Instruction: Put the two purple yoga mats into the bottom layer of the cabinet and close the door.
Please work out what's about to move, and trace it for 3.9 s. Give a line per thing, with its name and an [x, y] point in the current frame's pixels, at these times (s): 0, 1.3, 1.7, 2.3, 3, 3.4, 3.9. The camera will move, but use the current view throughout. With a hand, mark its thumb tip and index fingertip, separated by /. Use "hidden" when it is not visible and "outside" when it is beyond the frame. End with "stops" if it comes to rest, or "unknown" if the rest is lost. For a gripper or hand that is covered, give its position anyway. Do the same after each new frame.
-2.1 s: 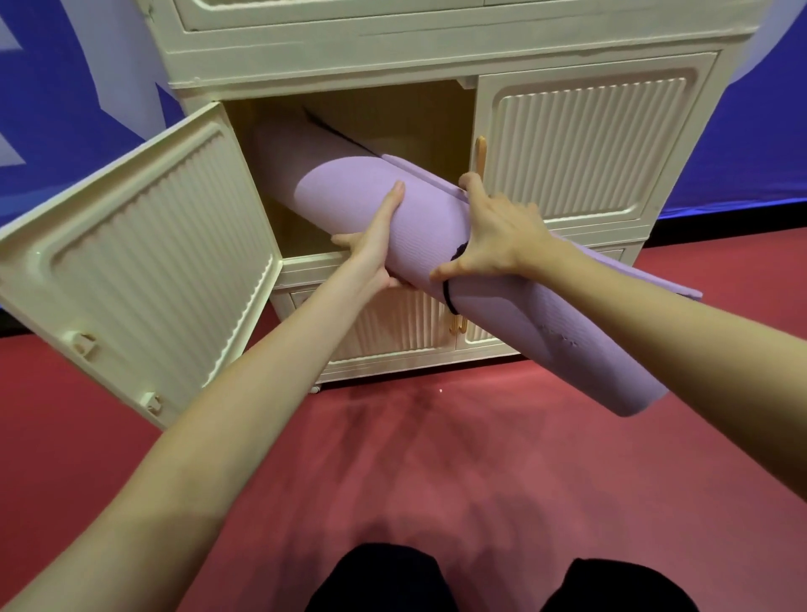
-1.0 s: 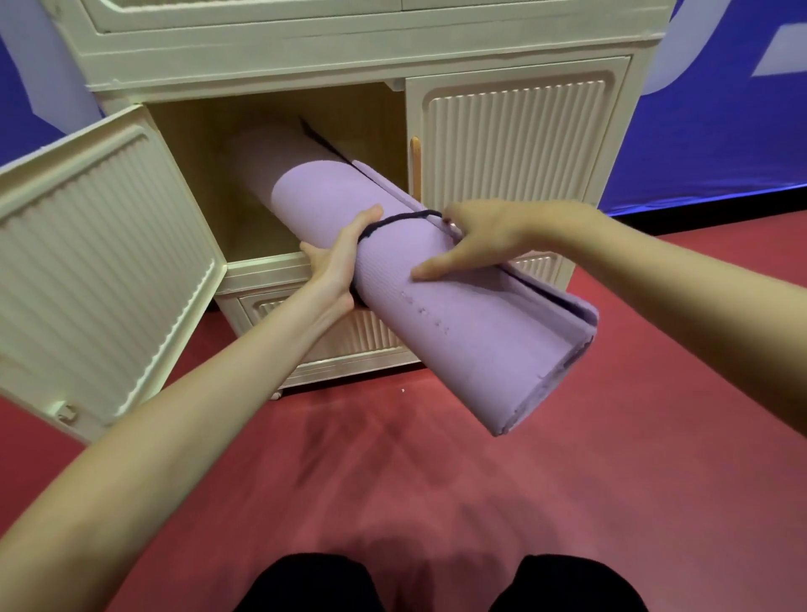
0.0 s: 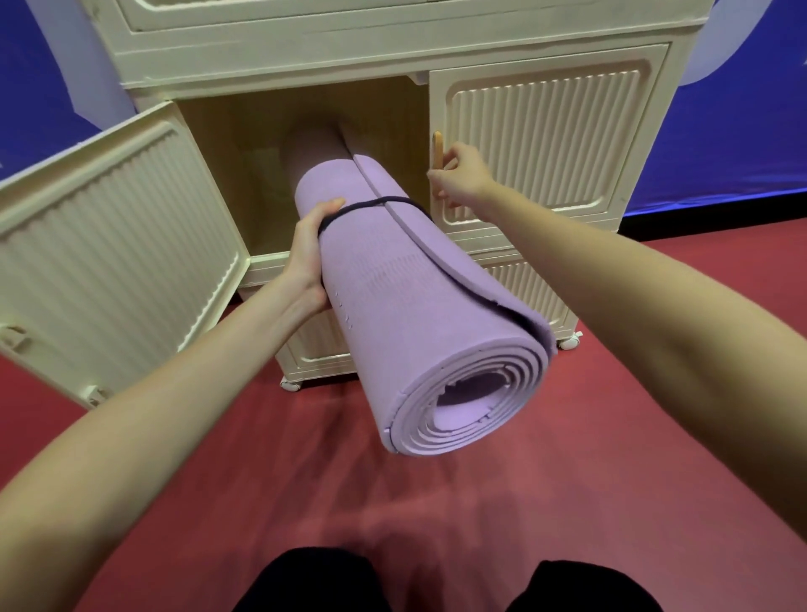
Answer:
purple rolled yoga mat: [391, 265] hidden [448, 224] [440, 209] [438, 203] [441, 196] [443, 168]
cream ribbed cabinet door: [545, 139] hidden [718, 181] stops

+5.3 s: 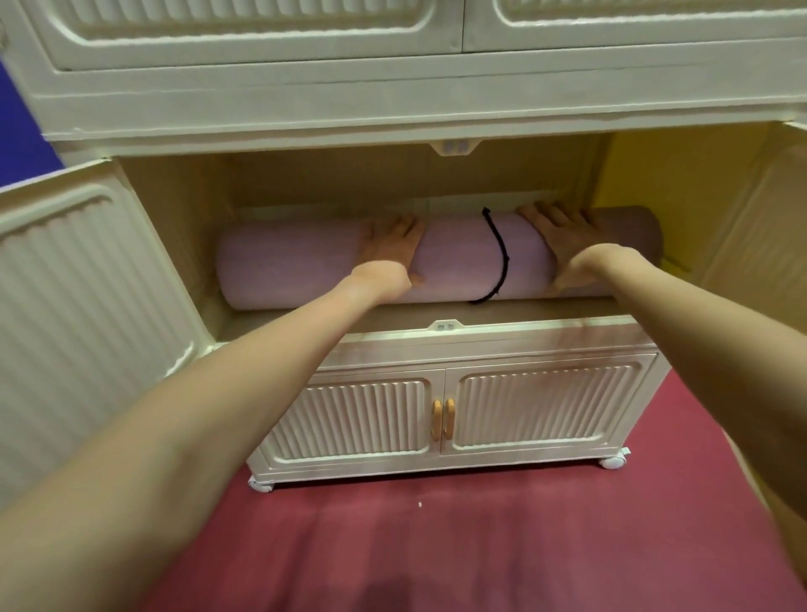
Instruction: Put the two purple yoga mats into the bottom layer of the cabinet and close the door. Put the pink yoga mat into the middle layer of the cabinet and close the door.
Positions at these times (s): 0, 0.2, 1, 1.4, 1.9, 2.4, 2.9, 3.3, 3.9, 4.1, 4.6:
purple rolled yoga mat: [441, 259] [441, 258] [430, 293] [430, 293] [430, 293] [430, 293] [430, 293] [430, 293] hidden hidden hidden
cream ribbed cabinet door: [82, 315] [82, 315] [82, 315] [73, 322] [222, 326] [297, 278] [300, 250] [292, 251] stops
cream ribbed cabinet door: [763, 252] [763, 252] [763, 252] [763, 252] [763, 252] [676, 257] [644, 258] [629, 247] [615, 235] [601, 240] hidden
left hand: [419, 274]/[420, 214] [418, 273]/[419, 217] [124, 463]/[125, 392] outside [138, 504]/[152, 537] [428, 319]/[412, 346] [448, 246]/[444, 265] [419, 262]/[421, 272] [370, 300]/[377, 298] [384, 342]/[391, 330] outside
right hand: [551, 288]/[523, 207] [550, 280]/[538, 207] [389, 429]/[400, 351] [345, 453]/[345, 374] [439, 473]/[435, 433] [580, 377]/[617, 347] [520, 336]/[533, 320] [486, 308]/[497, 296] [466, 271]/[473, 255] [480, 343]/[496, 317] outside

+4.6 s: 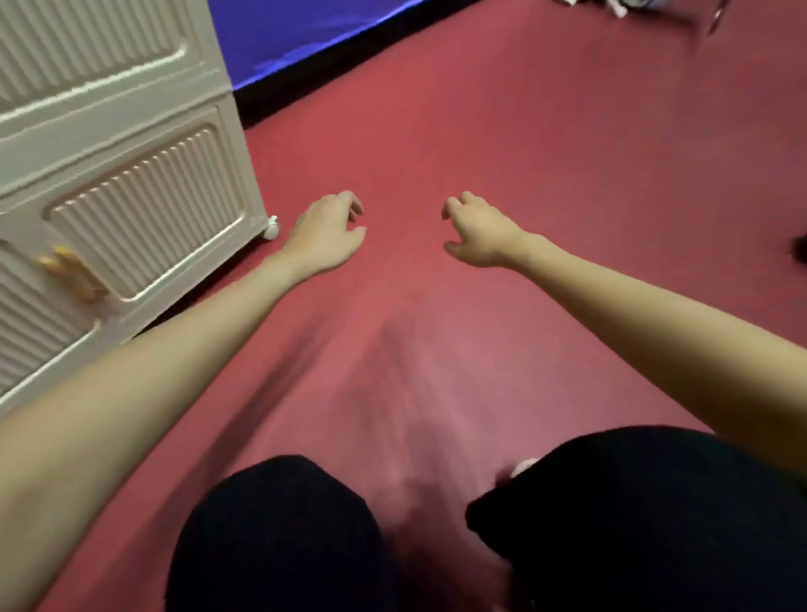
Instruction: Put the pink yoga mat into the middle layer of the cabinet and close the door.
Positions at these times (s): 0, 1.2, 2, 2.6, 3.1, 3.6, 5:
left hand: [359, 230]/[359, 217] outside outside outside outside outside unknown
right hand: [446, 243]/[451, 217] outside outside outside outside outside unknown

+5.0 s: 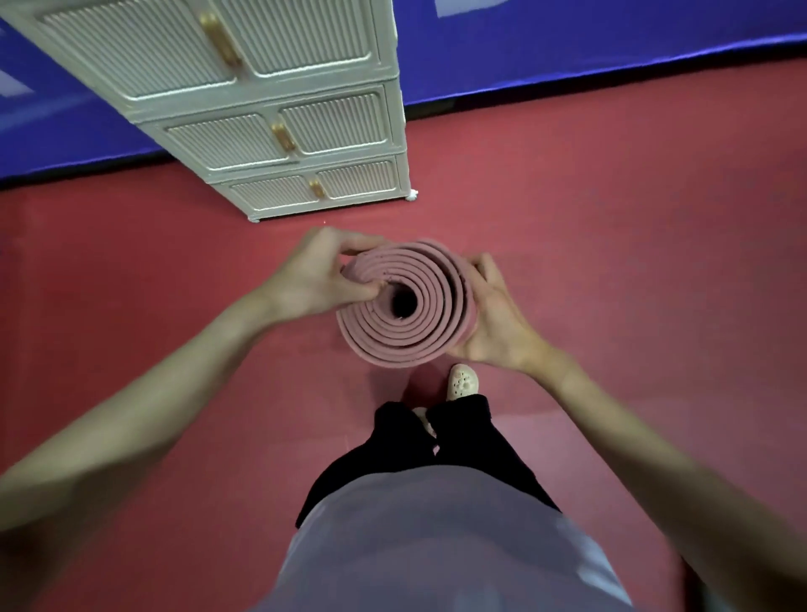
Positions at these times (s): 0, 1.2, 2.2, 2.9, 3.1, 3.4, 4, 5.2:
pink rolled yoga mat: [409, 305] [219, 77] [236, 48] [123, 85] [95, 90] [89, 95] [165, 113] [204, 81]
cream ribbed cabinet door: [126, 48] [126, 48] [126, 53] [67, 117] stops
left hand: [376, 287]/[399, 254] [170, 46]/[186, 47] [220, 93]/[200, 72] [63, 187]/[66, 201] [36, 186]/[41, 194] [129, 222]/[120, 224] [204, 140]/[188, 137] [164, 47]/[186, 86]
right hand: [424, 345]/[439, 254] [212, 102]/[259, 24] [214, 56]/outside [124, 97]/[177, 40] [101, 102]/[149, 43] [95, 108]/[141, 50] [126, 63]/[157, 45] [237, 131]/[236, 63]

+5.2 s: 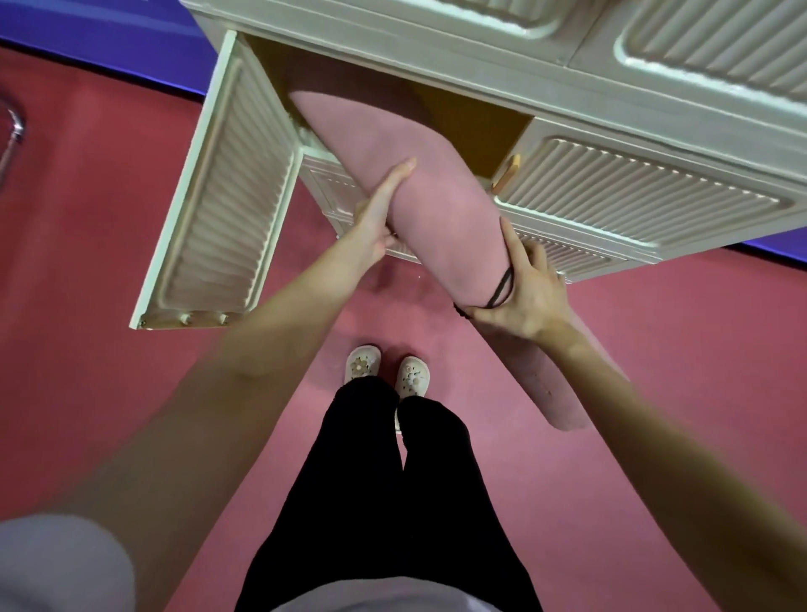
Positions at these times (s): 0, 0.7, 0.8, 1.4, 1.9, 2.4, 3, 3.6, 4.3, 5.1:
pink rolled yoga mat: [454, 233] [438, 229] [438, 231] [427, 257] [404, 270] [402, 271] [466, 256] [512, 215] [521, 200] [525, 177]
cream ribbed cabinet door: [637, 196] [637, 196] [637, 196] [646, 197] [643, 217] [676, 317] [758, 355] outside stops
left hand: [422, 163]/[405, 191] [438, 218]/[446, 236] [453, 234]/[455, 243] [432, 241]/[419, 250] [399, 228]/[407, 242] [397, 225]/[416, 244] [467, 207]/[461, 242] [523, 183]/[519, 217] [508, 156]/[499, 199] [500, 138]/[496, 174]
right hand: [462, 313]/[504, 218] [447, 310]/[492, 217] [447, 310]/[498, 221] [489, 204]/[510, 183] [498, 225]/[501, 239] [570, 425]/[573, 408] [688, 463]/[701, 457] [603, 307]/[583, 320] [645, 260]/[624, 292] [647, 233]/[630, 244]

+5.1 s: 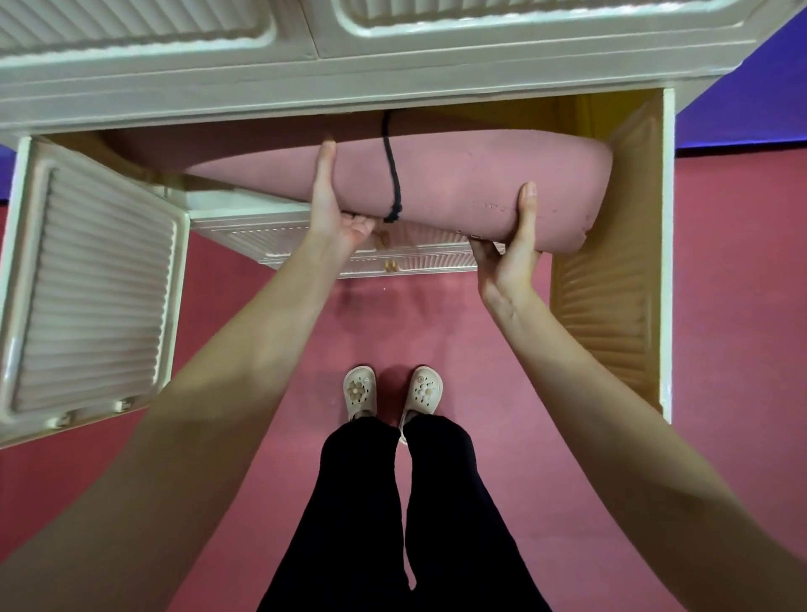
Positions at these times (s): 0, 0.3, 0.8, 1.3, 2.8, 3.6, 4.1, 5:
pink rolled yoga mat: [378, 170] [373, 160] [370, 157] [370, 160] [368, 136] [367, 151] stops
cream ribbed cabinet door: [91, 284] [91, 284] [91, 284] [91, 284] [91, 284] [91, 284] [103, 296] [199, 214]
cream ribbed cabinet door: [624, 252] [624, 252] [624, 252] [624, 252] [624, 252] [624, 252] [624, 252] [649, 331]
left hand: [344, 141]/[365, 175] [353, 128]/[366, 162] [351, 120]/[362, 171] [291, 200]/[288, 151] [305, 175]/[321, 94] [214, 334]/[191, 292] [65, 421]/[43, 396] [343, 318]/[330, 277]
right hand: [516, 183]/[521, 197] [520, 163]/[488, 205] [481, 229]/[495, 122] [484, 215]/[495, 123] [485, 171]/[483, 85] [416, 293]/[439, 230] [502, 411]/[532, 390] [616, 393]/[632, 380]

